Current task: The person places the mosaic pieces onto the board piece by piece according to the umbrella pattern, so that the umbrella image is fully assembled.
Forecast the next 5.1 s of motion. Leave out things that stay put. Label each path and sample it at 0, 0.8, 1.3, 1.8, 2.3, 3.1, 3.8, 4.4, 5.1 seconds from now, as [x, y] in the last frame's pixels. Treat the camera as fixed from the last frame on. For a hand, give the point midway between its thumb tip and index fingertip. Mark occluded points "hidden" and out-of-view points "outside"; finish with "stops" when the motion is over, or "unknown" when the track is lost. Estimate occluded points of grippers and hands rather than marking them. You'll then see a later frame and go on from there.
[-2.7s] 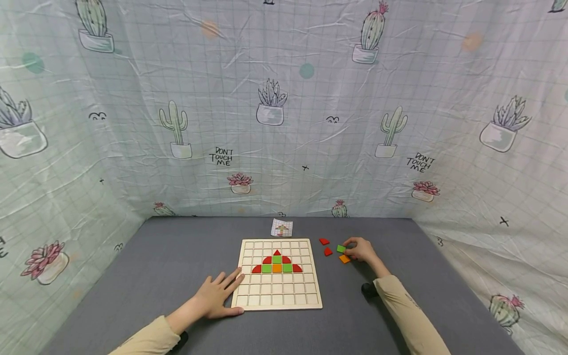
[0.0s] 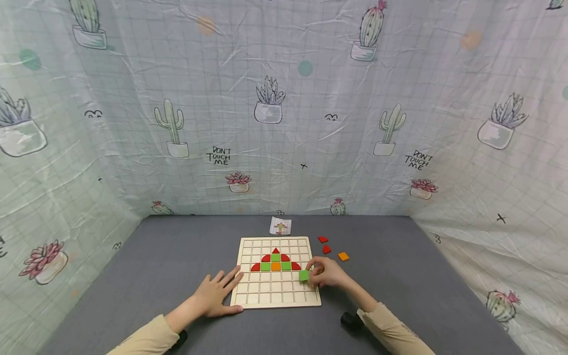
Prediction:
green square tile: [304, 275] [281, 277] [276, 275] stops
right hand: [306, 278] [283, 279] [276, 277] [277, 277] [278, 276] [292, 271] [322, 268] [344, 261] [344, 260]

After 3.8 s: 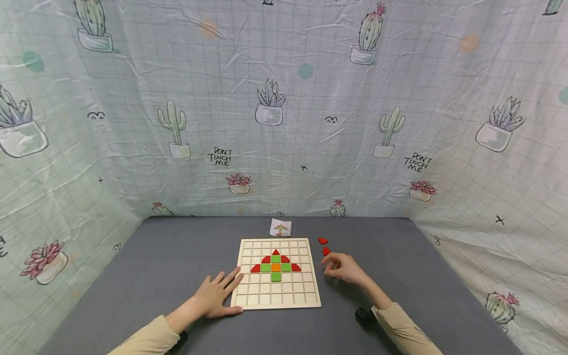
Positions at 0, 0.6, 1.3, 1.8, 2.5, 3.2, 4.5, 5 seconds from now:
orange square tile: [343, 258] [343, 258] [344, 258] [343, 261] [343, 261] [333, 265] [289, 286] [281, 287]
right hand: [322, 269] [344, 262] [344, 261] [344, 263] [344, 264] [334, 267] [291, 289] [283, 290]

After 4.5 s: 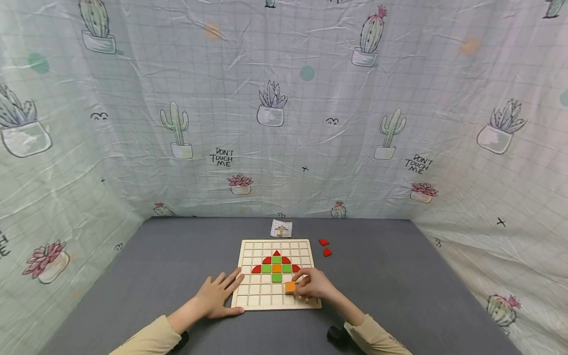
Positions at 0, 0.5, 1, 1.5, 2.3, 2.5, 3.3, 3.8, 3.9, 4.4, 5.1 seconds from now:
orange square tile: [290, 287] [282, 288] [277, 287] stops
right hand: [292, 290] [284, 291] [279, 290] [278, 291] [290, 281] [298, 275] [324, 259] [327, 248] [326, 246] stops

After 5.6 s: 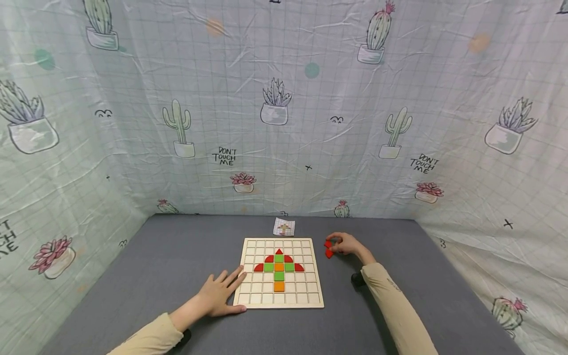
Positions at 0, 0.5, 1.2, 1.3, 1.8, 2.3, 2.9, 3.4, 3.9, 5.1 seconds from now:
red quarter-circle tile: [328, 244] [328, 244] [323, 251] [319, 255] [303, 272] [288, 288] [281, 295] stops
right hand: [327, 246] [328, 246] [320, 253] [317, 257] [303, 277] [286, 294] [279, 300] [281, 299] [280, 299] [304, 274]

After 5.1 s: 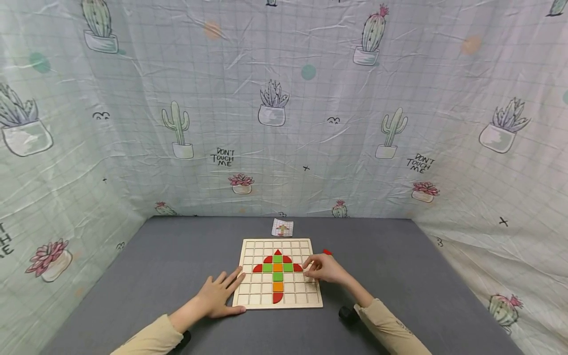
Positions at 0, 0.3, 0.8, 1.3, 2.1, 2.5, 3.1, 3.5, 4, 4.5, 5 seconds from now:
red quarter-circle tile: [327, 252] [327, 252] [327, 252] [327, 254] [325, 254] [322, 255] [305, 268] [293, 280] [278, 291] [268, 298] [266, 298]
right hand: [302, 274] [316, 261] [327, 252] [328, 255] [326, 258] [321, 259] [305, 272] [293, 284] [278, 296] [268, 303] [267, 302]

